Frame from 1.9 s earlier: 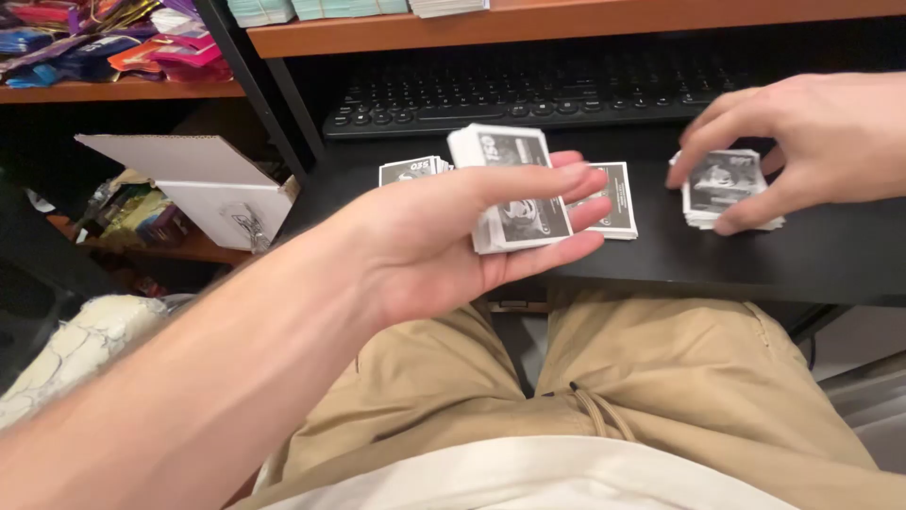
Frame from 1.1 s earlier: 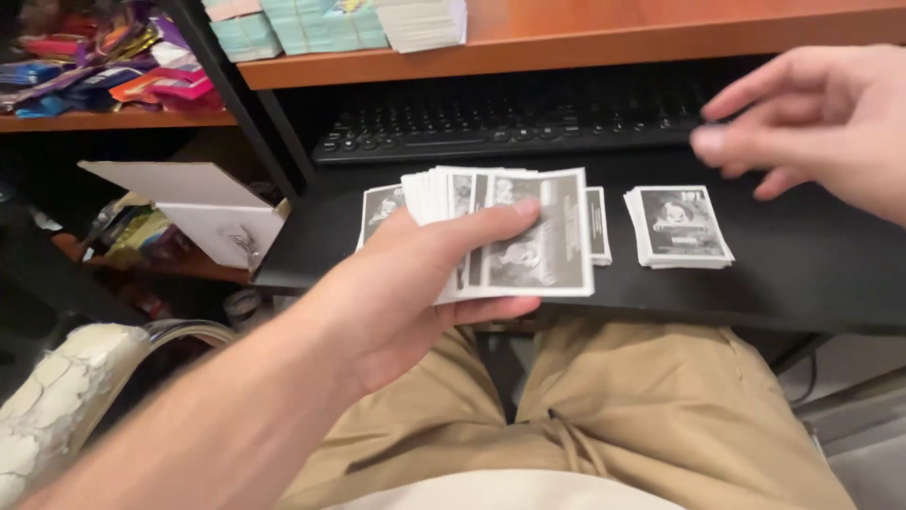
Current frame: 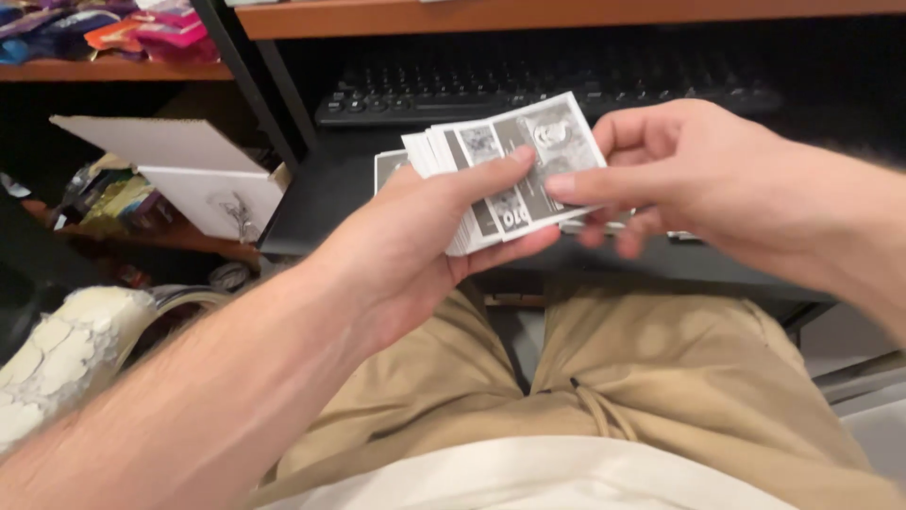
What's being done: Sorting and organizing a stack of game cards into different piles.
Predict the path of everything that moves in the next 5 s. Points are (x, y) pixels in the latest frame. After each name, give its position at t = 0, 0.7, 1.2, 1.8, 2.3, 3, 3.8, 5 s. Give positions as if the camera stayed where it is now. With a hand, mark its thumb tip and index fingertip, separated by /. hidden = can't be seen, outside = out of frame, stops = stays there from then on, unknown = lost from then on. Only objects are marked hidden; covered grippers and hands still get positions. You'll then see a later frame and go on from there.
stack of black-and-white cards: (474, 184) (442, 235) (439, 223) (435, 207) (389, 177) (411, 199) (391, 194) (387, 187)
card numbered 095: (545, 159) (598, 151) (499, 229) (547, 175) (597, 95) (548, 153) (633, 147) (510, 193)
card numbered 010: hidden (448, 232) (444, 221) (439, 207) (395, 177) (416, 199) (461, 182) (608, 99)
left hand: (517, 158)/(541, 160) (476, 185)/(503, 198) (505, 217)/(535, 235) (509, 206)/(518, 202) (449, 153)/(461, 155) (481, 197)/(487, 194) (449, 174)/(467, 178) (402, 157)/(427, 158)
right hand: (559, 195)/(556, 196) (621, 139)/(598, 136) (521, 187)/(505, 216) (570, 153)/(550, 184) (622, 118)/(609, 132) (565, 178)/(577, 222) (656, 167)/(654, 108) (626, 101)/(623, 109)

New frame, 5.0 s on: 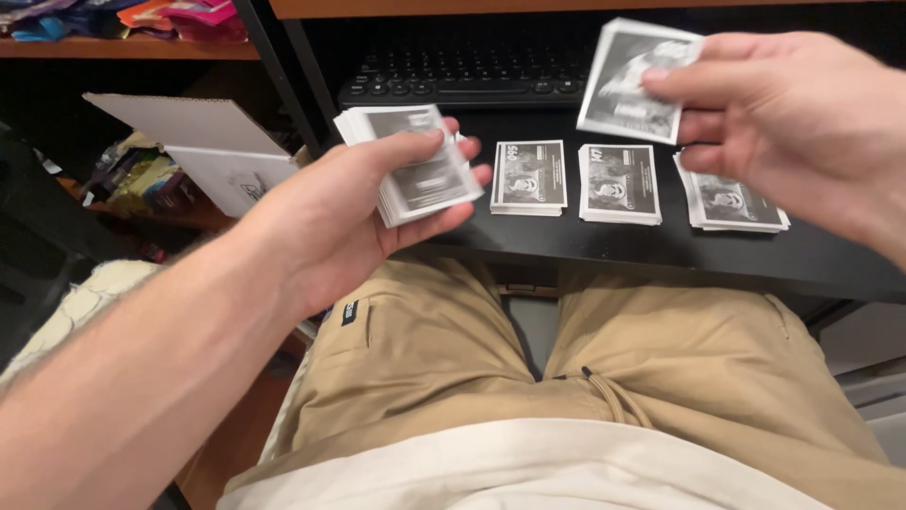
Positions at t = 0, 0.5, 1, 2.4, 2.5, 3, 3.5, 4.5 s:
stack of black-and-white cards: (411, 163) (414, 155) (335, 90) (339, 119) (351, 127) (382, 144) (454, 154) (450, 170)
card numbered 010: (640, 81) (536, 150) (439, 111) (424, 135) (430, 149) (427, 170) hidden hidden
card numbered 127: (423, 160) (421, 155) (342, 93) (344, 122) (357, 129) (417, 139) (483, 151) (640, 155)
left hand: (428, 132)/(452, 136) (491, 160)/(489, 148) (406, 115)/(398, 104) (395, 132)/(385, 137) (402, 145)/(395, 143) (414, 172)/(391, 171) (481, 135)/(502, 144) (496, 167)/(499, 166)
right hand: (659, 83)/(655, 92) (562, 140)/(577, 152) (622, 80)/(604, 101) (730, 79)/(718, 97) (734, 82)/(721, 99) (726, 89)/(714, 106) (665, 109)/(654, 127) (649, 137)/(657, 118)

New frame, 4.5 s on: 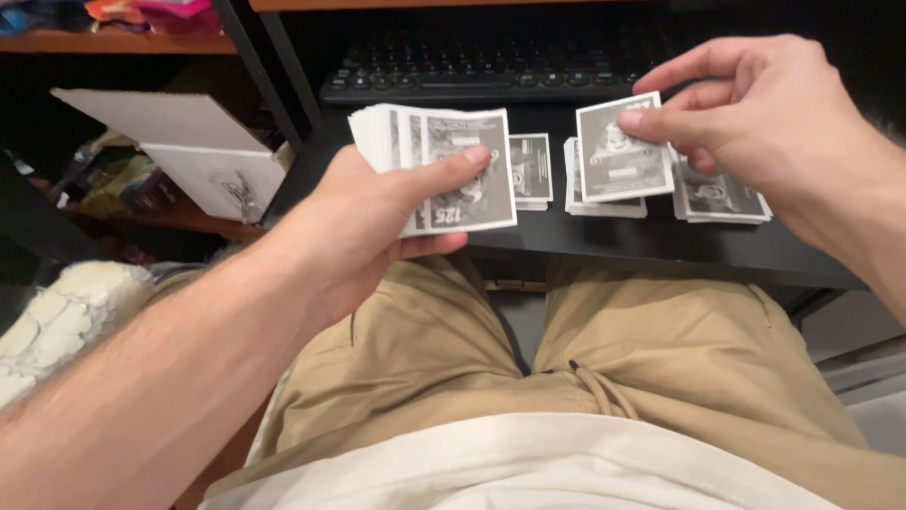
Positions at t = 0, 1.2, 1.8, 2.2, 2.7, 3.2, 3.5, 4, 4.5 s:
stack of black-and-white cards: (432, 167) (422, 162) (421, 160) (425, 163) (449, 161) (443, 161) (440, 163) (383, 129) (385, 140)
card numbered 127: (624, 147) (636, 126) (614, 177) hidden hidden hidden hidden hidden hidden
card numbered 125: (469, 170) (491, 165) (610, 71) (610, 160) (618, 178) hidden hidden hidden hidden
card numbered 126: hidden hidden (458, 155) (484, 149) (562, 83) (609, 145) (607, 171) stops
card numbered 073: hidden hidden hidden hidden (480, 155) (492, 148) (509, 146) (593, 117) (518, 164)
card numbered 118: hidden hidden hidden hidden hidden hidden hidden (416, 113) (452, 100)
left hand: (478, 163)/(482, 162) (457, 158)/(470, 153) (459, 149)/(466, 141) (456, 145)/(473, 154) (483, 144)/(502, 144) (468, 139)/(489, 149) (486, 149)/(497, 146) (376, 114)/(388, 119) (413, 114)/(420, 123)
right hand: (633, 130)/(641, 109) (652, 109)/(652, 84) (641, 92)/(622, 90) (621, 152)/(624, 128) (583, 131)/(554, 139) (613, 132)/(615, 109) (564, 91)/(563, 113) (605, 105)/(608, 77) (509, 56)/(510, 99)

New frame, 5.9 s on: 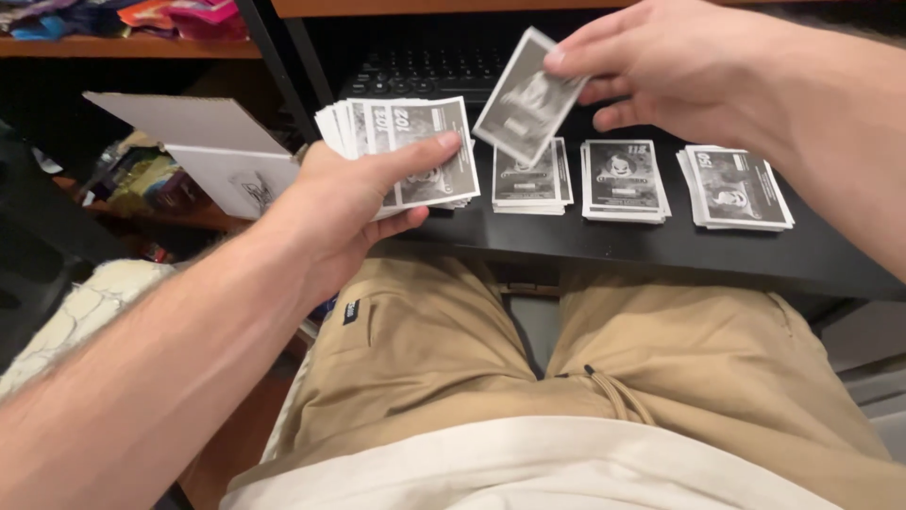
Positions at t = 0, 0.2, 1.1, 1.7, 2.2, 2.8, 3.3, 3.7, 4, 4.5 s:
stack of black-and-white cards: (401, 153) (408, 154) (472, 175) (446, 174) (372, 126) (323, 126) (348, 125) (430, 162) (460, 179) (461, 180)
card numbered 093: (531, 96) (526, 141) hidden hidden hidden hidden hidden hidden hidden hidden
card numbered 102: (432, 152) (450, 151) (614, 181) hidden hidden hidden hidden hidden hidden hidden
card numbered 103: hidden hidden (522, 176) (620, 187) stops
black-and-white numbered card: hidden hidden hidden (528, 150) (535, 134) (536, 182) (536, 182) (536, 182) (536, 182) hidden
card numbered 002: hidden hidden hidden (463, 171) (416, 112) (483, 78) (437, 177) hidden hidden hidden
card numbered 177: hidden hidden hidden hidden hidden (368, 123) (403, 129) (661, 115) (720, 135) (741, 162)
card numbered 078: hidden hidden hidden hidden hidden hidden (345, 132) (463, 161) (503, 178) (516, 177)
left hand: (447, 147)/(443, 148) (424, 133)/(437, 145) (503, 185)/(504, 169) (476, 154)/(495, 162) (372, 109)/(396, 117) (356, 108)/(353, 108) (384, 110)/(389, 110) (466, 155)/(471, 156) (477, 165)/(499, 181) (479, 166)/(505, 179)
right hand: (559, 63)/(546, 73) (530, 114)/(527, 112) (573, 97)/(583, 136) (559, 124)/(567, 152) (545, 129)/(544, 109) (503, 68)/(507, 60) (450, 60)/(457, 87) (677, 92)/(675, 81) (740, 113)/(740, 90) (754, 133)/(752, 122)

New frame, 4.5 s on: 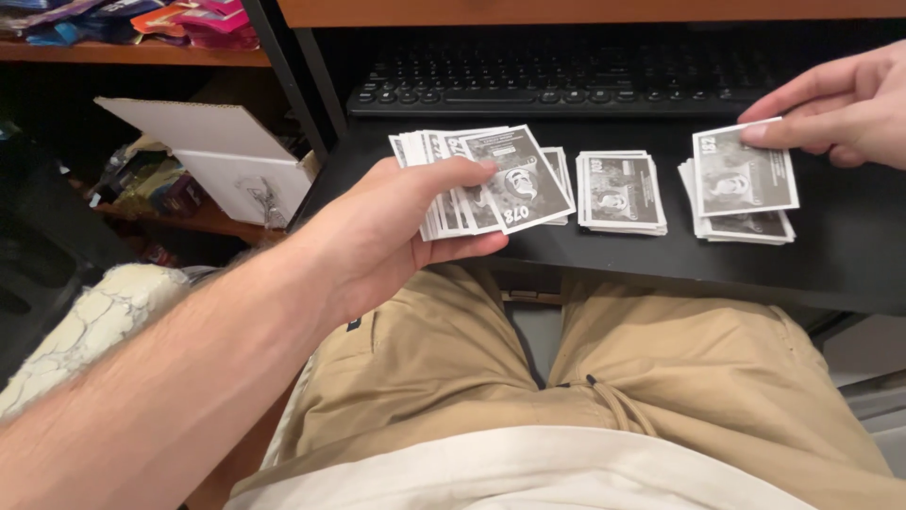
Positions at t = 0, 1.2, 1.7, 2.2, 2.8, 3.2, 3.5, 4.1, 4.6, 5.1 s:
stack of black-and-white cards: (464, 181) (417, 154) (402, 149) (371, 135) (341, 120) (373, 130) (437, 169) (485, 187) (485, 182) (482, 177)
card numbered 177: (745, 167) hidden (741, 200) (741, 200) (741, 200) (741, 200) (741, 200) hidden hidden hidden
card numbered 079: hidden (446, 151) (527, 175) stops
card numbered 020: hidden hidden (431, 145) (582, 92) (438, 174) (438, 174) hidden hidden hidden hidden
black-and-white numbered card: hidden hidden hidden hidden (389, 94) (534, 57) (782, 148) (754, 186) hidden hidden
card numbered 163: hidden hidden hidden hidden hidden (408, 123) (473, 167) (559, 190) (600, 170) (750, 204)
card numbered 059: hidden hidden hidden hidden hidden hidden hidden (494, 194) (521, 184) (530, 176)
left hand: (482, 167)/(509, 180) (434, 131)/(442, 142) (417, 130)/(425, 135) (385, 112)/(392, 119) (348, 96)/(358, 101) (406, 107)/(408, 115) (452, 148)/(467, 163) (514, 181)/(519, 186) (505, 171)/(516, 180) (508, 174)/(506, 180)
right hand: (759, 139)/(757, 129) (541, 171)/(545, 139) (536, 167)/(541, 129) (610, 85)/(602, 81) (453, 110)/(455, 106) (566, 63)/(573, 42) (783, 117)/(778, 101) (752, 178)/(753, 143) (625, 148)/(623, 170) (712, 115)/(720, 107)

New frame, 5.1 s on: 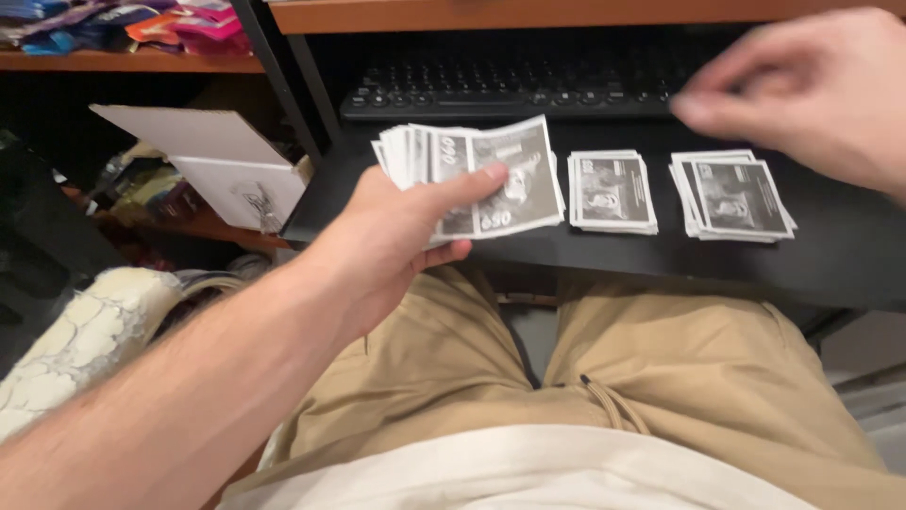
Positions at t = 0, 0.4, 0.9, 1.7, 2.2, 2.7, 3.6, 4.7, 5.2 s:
stack of black-and-white cards: (467, 180) (417, 176) (405, 165) (406, 166) (430, 174) (361, 148) (347, 140) (401, 155) (411, 155)
card numbered 059: (515, 178) (592, 90) (515, 175) hidden hidden hidden hidden hidden hidden
card numbered 090: hidden (441, 178) (437, 165) (509, 179) stops
black-and-white numbered card: hidden hidden hidden (465, 157) (709, 187) (723, 199) stops
card numbered 010: hidden hidden hidden hidden (487, 161) (510, 83) (424, 169) hidden hidden
card numbered 146: hidden hidden hidden hidden hidden (389, 146) (605, 85) (619, 116) (611, 113)
left hand: (493, 177)/(493, 183) (457, 167)/(453, 168) (419, 146)/(433, 155) (429, 144)/(444, 150) (445, 152)/(468, 163) (385, 132)/(386, 137) (389, 119)/(394, 112) (445, 147)/(444, 145) (444, 148)/(450, 148)
right hand: (696, 114)/(704, 107) (613, 104)/(595, 103) (521, 174)/(527, 126) (472, 130)/(499, 147) (721, 167)/(738, 143) (538, 92)/(536, 85) (626, 84)/(616, 81) (636, 105)/(626, 107) (631, 106)/(623, 94)

